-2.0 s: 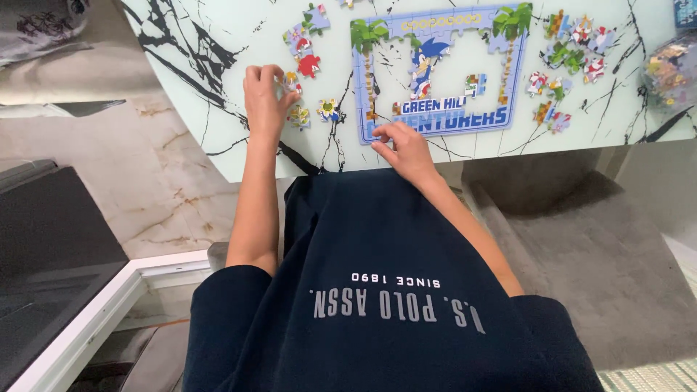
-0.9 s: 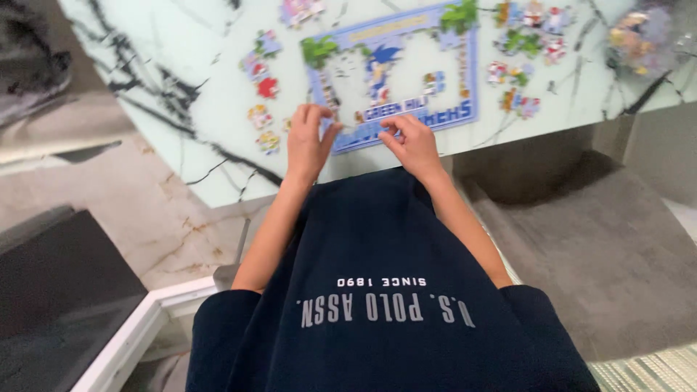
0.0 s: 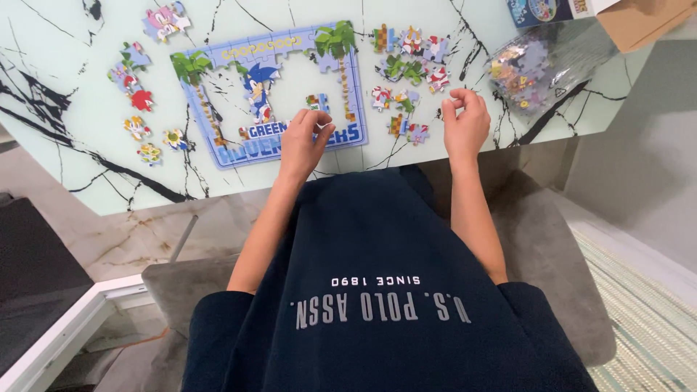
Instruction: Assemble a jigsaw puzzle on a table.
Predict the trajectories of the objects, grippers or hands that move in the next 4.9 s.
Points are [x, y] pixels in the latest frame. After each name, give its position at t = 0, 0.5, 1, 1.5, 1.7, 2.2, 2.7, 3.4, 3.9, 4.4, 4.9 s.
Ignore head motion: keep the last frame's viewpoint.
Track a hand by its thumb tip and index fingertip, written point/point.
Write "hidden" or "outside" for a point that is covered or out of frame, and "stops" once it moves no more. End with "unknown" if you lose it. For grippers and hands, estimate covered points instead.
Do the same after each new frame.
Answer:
lavender puzzle piece with red and green patches: [124, 78] [124, 78] [124, 78] [124, 78] [124, 78] [124, 78] [113, 61] [249, 118] [248, 121] [285, 124] [275, 117]
left hand: [332, 127]/[326, 120] [341, 125]/[335, 121] [342, 130]/[335, 124] [303, 141]/[296, 136] [236, 125]/[229, 122] [126, 81]/[94, 63] [123, 70]/[104, 70] [244, 125]/[245, 124] [238, 125]/[240, 121] [275, 131]/[276, 127] [268, 135]/[267, 126]
right hand: [446, 102]/[452, 95] [443, 77]/[448, 55] [417, 53]/[432, 31] [377, 55]/[394, 34] [289, 102]/[296, 83] [194, 149]/[192, 134] [214, 162]/[217, 147] [272, 156]/[276, 144] [274, 157]/[278, 146] [289, 135]/[292, 127] [278, 121]/[279, 111]

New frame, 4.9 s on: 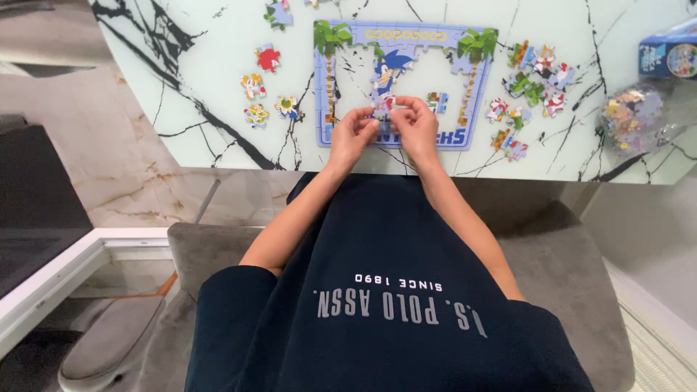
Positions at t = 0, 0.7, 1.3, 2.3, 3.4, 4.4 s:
lavender puzzle piece with red and green patches: [384, 106] [256, 30] [252, 23] stops
orange and white character puzzle piece: [544, 59] [544, 59] [544, 59] [544, 59] [554, 54] [565, 59]
left hand: [376, 122]/[373, 112] [247, 27]/[249, 33] [369, 100]/[359, 100] [471, 137]/[475, 128] [469, 147]/[473, 140] [468, 151]/[470, 146]
right hand: [393, 111]/[394, 101] [352, 118]/[355, 109] [440, 118]/[445, 111] [538, 122]/[574, 100] [539, 65]/[570, 44] [569, 59]/[582, 54]

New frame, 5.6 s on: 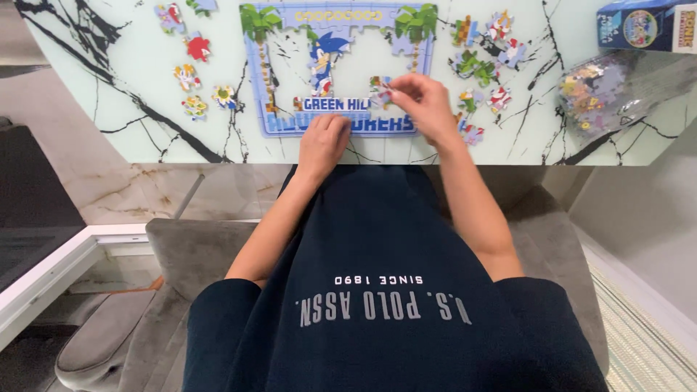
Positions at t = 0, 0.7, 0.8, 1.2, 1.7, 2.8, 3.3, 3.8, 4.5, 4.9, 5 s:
red and white puzzle piece: [381, 97] [330, 78] [331, 78] [343, 75] [321, 101] [323, 87] [342, 90] [350, 77] [348, 78] [345, 75] [346, 70]
left hand: [348, 131]/[346, 122] [317, 121]/[323, 98] [317, 121]/[323, 99] [319, 121]/[323, 98] [330, 105]/[330, 97] [325, 109]/[321, 103] [344, 98]/[336, 85] [352, 84]/[337, 77] [347, 74]/[331, 76] [303, 86]/[291, 97] [303, 90]/[291, 101]
right hand: [390, 94]/[390, 87] [346, 86]/[353, 87] [346, 86]/[354, 86] [363, 79]/[366, 76] [351, 90]/[349, 77] [342, 89]/[346, 82] [375, 110]/[375, 89] [372, 107]/[377, 81] [388, 91]/[391, 81] [370, 94]/[380, 71] [369, 92]/[381, 68]

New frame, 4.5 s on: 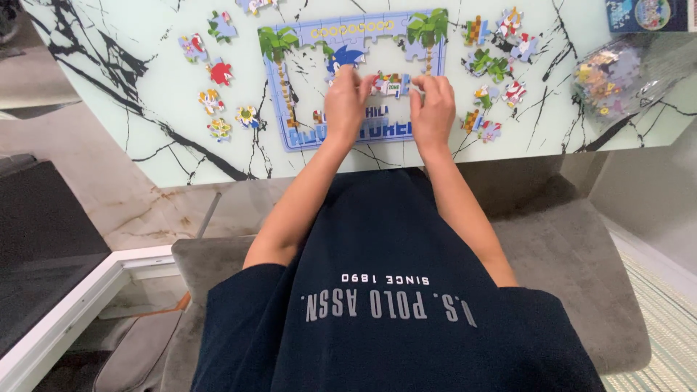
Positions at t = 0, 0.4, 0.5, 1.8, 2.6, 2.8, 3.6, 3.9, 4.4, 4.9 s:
red and white puzzle piece: [379, 84] [376, 82] [377, 77] [391, 58] [382, 67] [375, 88] [377, 91] [379, 84] [389, 88] [398, 91]
blue and green puzzle piece with a small white sign: [399, 85] [394, 82] [395, 79] [391, 75] [394, 80] [392, 83] [391, 74] [392, 72] [413, 91] [415, 91]
left hand: [371, 80]/[355, 84] [330, 96]/[319, 107] [331, 99]/[319, 111] [342, 102]/[330, 112] [342, 101]/[329, 111] [342, 102]/[330, 112] [373, 102]/[370, 86] [382, 99]/[376, 73] [391, 100]/[404, 80] [391, 101]/[402, 81]
right hand: [413, 92]/[416, 82] [395, 97]/[404, 74] [394, 95]/[404, 71] [379, 86]/[402, 85] [388, 94]/[404, 83] [396, 95]/[396, 77] [410, 91]/[411, 82] [407, 85]/[404, 69] [448, 96]/[444, 88] [437, 102]/[440, 91]

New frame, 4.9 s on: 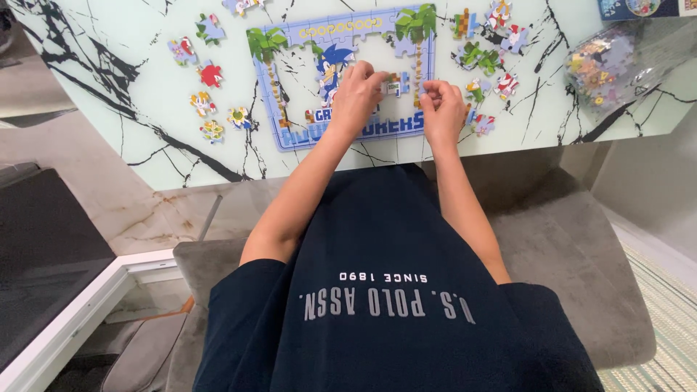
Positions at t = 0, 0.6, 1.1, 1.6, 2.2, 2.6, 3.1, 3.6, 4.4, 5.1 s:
red and white puzzle piece: [383, 85] [358, 79] [362, 81] [365, 81] [365, 81] [366, 77] [371, 74] [267, 101] [245, 106] [239, 103]
blue and green puzzle piece with a small white sign: [399, 84] [374, 67] [382, 75] [394, 76] [403, 75] [401, 71] [405, 81] [295, 118] [270, 121] [268, 118]
yellow and blue flower puzzle piece: [240, 118] [240, 118] [240, 118] [240, 118] [240, 118] [240, 118] [240, 118] [245, 109] [225, 113] [225, 113]
left hand: [378, 96]/[387, 75] [370, 88]/[355, 72] [362, 91]/[361, 74] [286, 90]/[285, 78] [248, 128]/[245, 122] [233, 128]/[232, 123] [231, 129]/[231, 123] [245, 131]/[243, 111] [258, 144]/[257, 136] [250, 150]/[251, 137]
right hand: [424, 96]/[427, 85] [388, 87]/[388, 79] [395, 88]/[397, 84] [397, 102]/[387, 78] [390, 91]/[395, 71] [385, 88]/[388, 64] [386, 80]/[394, 70] [286, 121]/[294, 115] [246, 113]/[251, 91] [229, 100]/[242, 89]

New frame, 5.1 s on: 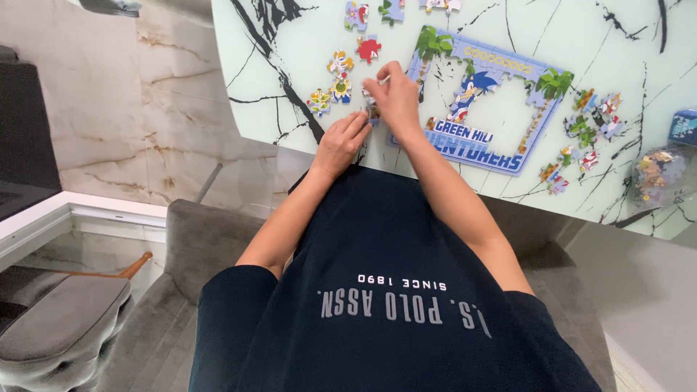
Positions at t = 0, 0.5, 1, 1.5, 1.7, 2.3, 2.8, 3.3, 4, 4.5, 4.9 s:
yellow and white Tails puzzle piece: [341, 64] [341, 64] [341, 64] [341, 64] [341, 64] [341, 64] [355, 63] [453, 105] [457, 104] [454, 101] [451, 102]
left hand: [360, 134]/[367, 124] [360, 134]/[368, 123] [360, 133]/[368, 122] [360, 131]/[366, 122] [361, 129]/[366, 121] [347, 91]/[338, 77] [360, 70]/[346, 62] [446, 108]/[445, 97] [445, 108]/[431, 111] [410, 126]/[415, 99] [409, 124]/[416, 96]
right hand: [365, 83]/[382, 79] [369, 98]/[377, 74] [370, 94]/[383, 78] [369, 92]/[375, 81] [370, 91]/[378, 81] [370, 110]/[380, 101] [399, 137]/[406, 133] [453, 145]/[470, 122] [463, 127]/[470, 109] [452, 117]/[463, 90] [450, 115]/[460, 89]

